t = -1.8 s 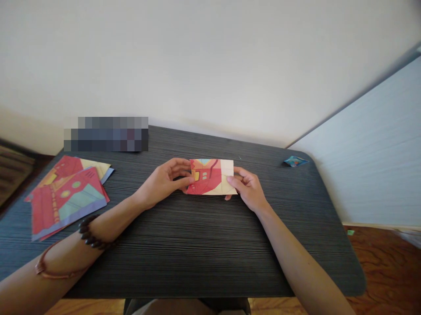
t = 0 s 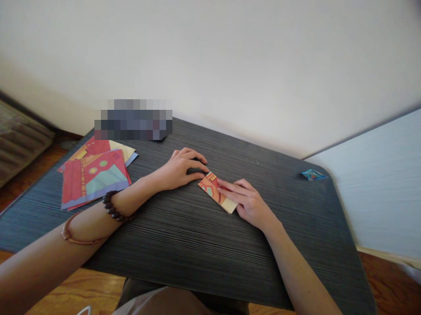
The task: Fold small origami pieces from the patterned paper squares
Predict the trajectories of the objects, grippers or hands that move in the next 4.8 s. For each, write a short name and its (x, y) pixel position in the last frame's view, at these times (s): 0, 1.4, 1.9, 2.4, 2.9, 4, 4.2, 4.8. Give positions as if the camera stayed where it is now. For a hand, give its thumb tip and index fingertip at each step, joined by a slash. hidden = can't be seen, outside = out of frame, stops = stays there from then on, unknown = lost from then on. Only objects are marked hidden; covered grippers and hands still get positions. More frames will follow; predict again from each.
left hand: (204, 175)/(209, 172) (206, 180)/(215, 176) (207, 181)/(215, 176) (209, 184)/(214, 177) stops
right hand: (234, 197)/(216, 187) (234, 197)/(215, 189) (233, 197)/(214, 192) (232, 199)/(215, 192) (227, 189)/(218, 184) (246, 204)/(240, 201) (243, 201)/(237, 200) (223, 185)/(220, 183)

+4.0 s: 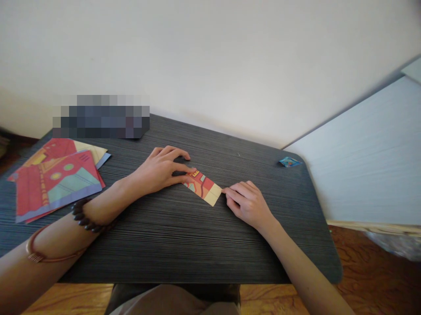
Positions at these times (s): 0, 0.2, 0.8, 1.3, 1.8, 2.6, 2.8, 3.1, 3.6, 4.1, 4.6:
folded red and yellow patterned origami paper: (202, 186) (202, 186) (203, 186) (202, 186) (203, 183) (194, 182) (192, 183) (193, 182) (202, 185) (199, 180) (196, 181)
left hand: (191, 180)/(195, 172) (191, 181)/(194, 174) (191, 181)/(193, 174) (191, 182)/(194, 173) (192, 183)/(191, 175) (192, 174)/(194, 177) (190, 175)/(192, 177) (186, 173)/(191, 172) (188, 169)/(192, 165) (192, 180)/(195, 176) (193, 184)/(205, 175)
right hand: (229, 195)/(224, 193) (226, 192)/(221, 192) (206, 179)/(203, 177) (223, 188)/(216, 184) (229, 190)/(224, 189) (203, 176)/(200, 177) (201, 177)/(199, 179) (205, 176)/(203, 177) (212, 177)/(210, 179) (211, 179)/(215, 170) (214, 180)/(206, 174)

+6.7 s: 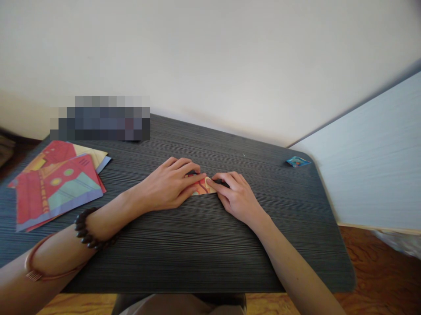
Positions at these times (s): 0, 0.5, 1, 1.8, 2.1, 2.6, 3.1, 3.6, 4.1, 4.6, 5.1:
folded red and yellow patterned origami paper: (199, 186) (200, 186) (201, 186) (200, 185) (200, 185) (200, 185) (196, 192) (195, 201) (195, 212) (198, 208) (190, 213)
left hand: (197, 187)/(207, 178) (199, 187)/(207, 178) (198, 186)/(207, 179) (199, 186)/(207, 177) (198, 187)/(207, 178) (198, 188)/(205, 179) (202, 190)/(204, 178) (201, 186)/(202, 192) (198, 195)/(199, 200) (203, 195)/(205, 199) (202, 196)/(196, 206)
right hand: (218, 190)/(206, 182) (217, 190)/(207, 183) (215, 185)/(208, 181) (219, 184)/(213, 184) (221, 186)/(215, 188) (228, 186)/(222, 191) (208, 188)/(210, 185) (210, 189)/(209, 193) (208, 198)/(208, 202) (214, 197)/(213, 200) (215, 202)/(216, 209)

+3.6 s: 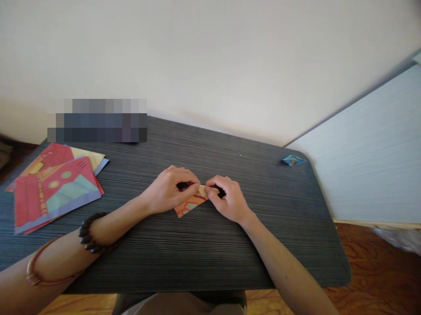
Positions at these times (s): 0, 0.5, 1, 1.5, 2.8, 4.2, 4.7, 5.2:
folded red and yellow patterned origami paper: (193, 200) (193, 212) (195, 208) (187, 212) (194, 212) (194, 207) (203, 179) (203, 172)
left hand: (198, 185)/(199, 191) (195, 194)/(196, 199) (200, 194)/(202, 198) (199, 195)/(193, 205) (191, 195)/(194, 204) (191, 192)/(203, 195) (191, 181)/(199, 177) (194, 187)/(202, 176)
right hand: (207, 189)/(206, 192) (205, 197)/(205, 201) (210, 196)/(210, 200) (212, 201)/(213, 208) (213, 199)/(216, 205) (214, 193)/(217, 198) (204, 203)/(205, 185) (209, 189)/(204, 184)

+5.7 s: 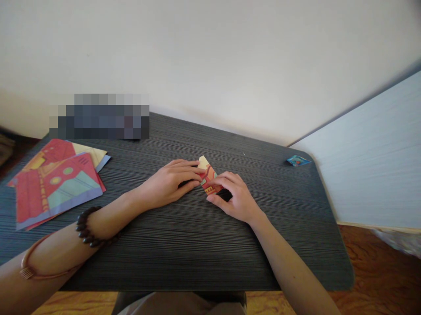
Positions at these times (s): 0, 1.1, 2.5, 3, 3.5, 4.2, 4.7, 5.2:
left hand: (198, 185)/(206, 180) (198, 191)/(200, 185) (198, 189)/(203, 189) (198, 191)/(200, 190) (198, 191)/(198, 191) (198, 191)/(198, 191) (198, 193)/(202, 190) (198, 194)/(202, 190)
right hand: (207, 199)/(208, 186) (207, 200)/(204, 193) (209, 184)/(215, 186) (211, 184)/(215, 185) (216, 186)/(217, 180) (219, 187)/(218, 179) (214, 186)/(218, 177) (214, 187)/(217, 178)

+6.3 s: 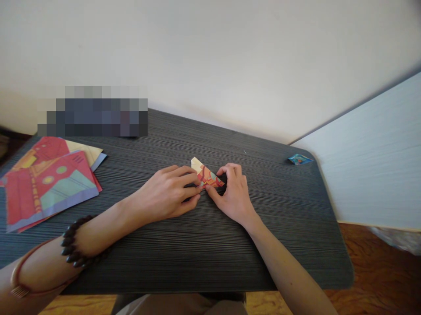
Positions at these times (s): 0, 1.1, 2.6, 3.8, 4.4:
folded red and yellow patterned origami paper: (205, 176) (204, 175) (203, 181) (202, 186) (202, 187)
left hand: (200, 195)/(203, 190) (200, 194)/(205, 192) (197, 183)/(204, 171) (199, 181)/(202, 178) (198, 182)/(198, 182)
right hand: (212, 187)/(218, 177) (211, 185)/(214, 172) (210, 189)/(208, 173) (210, 185)/(208, 179) (209, 185)/(207, 182)

